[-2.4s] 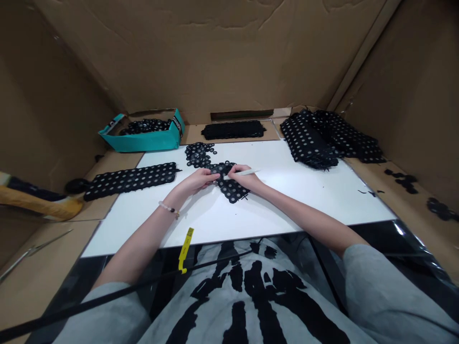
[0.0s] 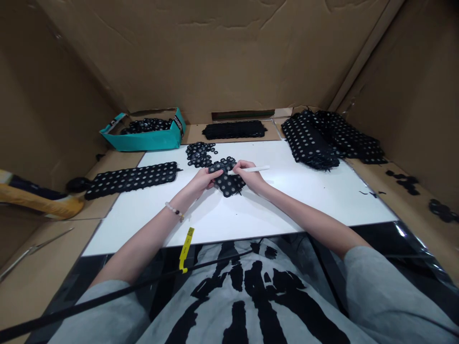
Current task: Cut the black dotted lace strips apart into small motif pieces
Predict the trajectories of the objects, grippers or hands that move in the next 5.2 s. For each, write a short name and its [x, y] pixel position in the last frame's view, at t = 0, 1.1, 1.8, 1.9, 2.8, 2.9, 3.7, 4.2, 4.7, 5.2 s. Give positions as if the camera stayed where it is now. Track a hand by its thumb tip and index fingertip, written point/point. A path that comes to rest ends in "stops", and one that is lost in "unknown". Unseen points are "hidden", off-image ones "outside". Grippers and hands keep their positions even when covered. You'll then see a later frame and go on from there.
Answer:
white craft knife: [249, 170] [245, 173] [247, 170] [251, 166] [249, 169] [247, 172] [246, 171] [242, 177] [249, 167] [250, 166]
black dotted lace strip: [227, 179] [228, 179] [229, 178] [230, 177] [227, 174] [224, 174] [226, 173] [224, 173] [227, 175] [223, 168]

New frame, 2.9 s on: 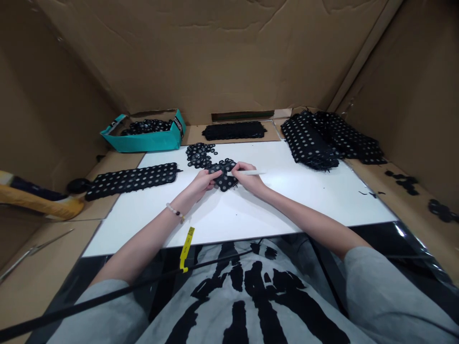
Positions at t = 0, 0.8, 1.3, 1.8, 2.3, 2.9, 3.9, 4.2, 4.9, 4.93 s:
black dotted lace strip: [224, 175] [226, 174] [224, 173] [227, 175] [223, 168] [223, 170] [219, 164] stops
left hand: [224, 173]/[212, 176] [224, 176]/[213, 180] [224, 176]/[211, 181] [226, 177]/[216, 180] [223, 169]/[214, 174] [224, 173]/[214, 178] [216, 161]/[208, 168] [218, 162]/[212, 168] [223, 169]/[215, 176] [223, 169]/[215, 176]

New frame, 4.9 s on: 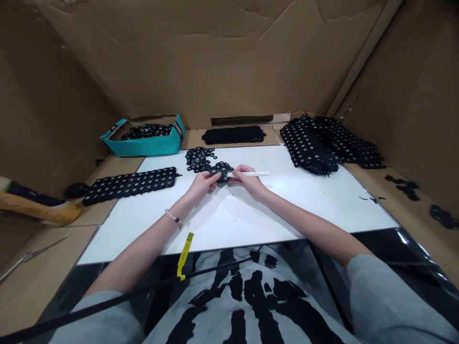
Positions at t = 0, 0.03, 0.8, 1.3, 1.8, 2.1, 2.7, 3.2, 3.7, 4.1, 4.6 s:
left hand: [223, 174]/[215, 181] [223, 175]/[215, 181] [225, 177]/[216, 185] [219, 170]/[219, 174] [226, 177]/[226, 179] [226, 177]/[224, 180] [224, 176]/[222, 180] [227, 178]/[226, 180] [224, 175]/[218, 184] stops

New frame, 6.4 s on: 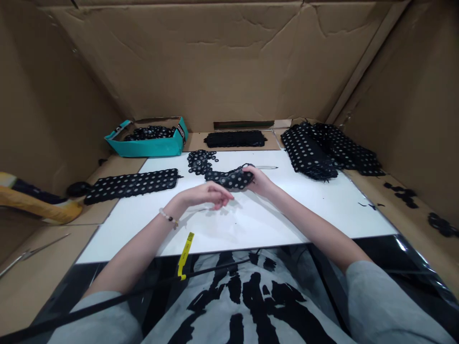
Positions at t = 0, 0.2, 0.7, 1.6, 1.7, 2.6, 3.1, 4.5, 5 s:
black dotted lace strip: [231, 179] [230, 180] [235, 176] [214, 195] [214, 194] [211, 193] [209, 191] [216, 193] [216, 195]
left hand: [224, 194]/[230, 194] [205, 161]/[209, 164] [218, 189]/[215, 192] [240, 178]/[237, 175] [239, 176]/[236, 174] [229, 175]/[227, 172] [201, 157]/[202, 156] [221, 172]/[220, 169] [229, 178]/[228, 178]
right hand: [241, 170]/[239, 172] [245, 169]/[243, 173] [256, 159]/[249, 165] [238, 177]/[240, 181] [238, 176]/[238, 180] [234, 176]/[232, 178] [237, 175]/[238, 179] [234, 180]/[233, 180] [232, 180]/[232, 184]

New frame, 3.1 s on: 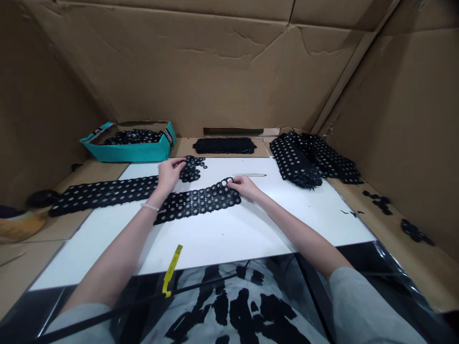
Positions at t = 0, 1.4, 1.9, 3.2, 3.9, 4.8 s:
black dotted lace strip: [197, 202] [204, 204] [204, 206] [205, 204] [211, 208] [217, 209]
left hand: [189, 166]/[191, 165] [210, 181]/[210, 178] [218, 188]/[217, 188] [191, 171]/[193, 170] [220, 197]/[220, 196] [221, 195]/[219, 194]
right hand: [226, 185]/[228, 189] [223, 190]/[223, 190] [222, 190]/[221, 194] [229, 193]/[221, 195] [220, 195]/[221, 194] [219, 192]/[219, 195]

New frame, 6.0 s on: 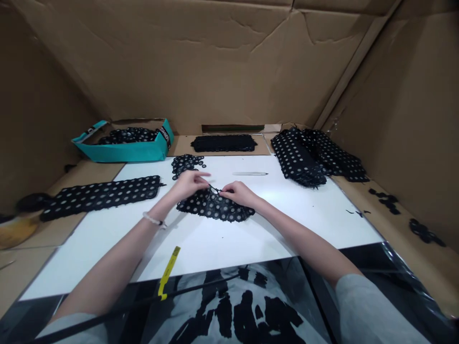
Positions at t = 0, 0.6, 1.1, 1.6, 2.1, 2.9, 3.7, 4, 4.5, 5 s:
black dotted lace strip: [215, 205] [221, 206] [220, 207] [221, 205] [222, 208] [223, 210] [224, 209] [226, 208] stops
left hand: [207, 183]/[209, 177] [217, 197]/[216, 192] [219, 195]/[217, 191] [192, 171]/[192, 170] [211, 187]/[211, 186] [205, 184]/[209, 183] [215, 196]/[213, 193] [210, 187]/[208, 187] [204, 178]/[204, 174] [190, 165]/[189, 166]

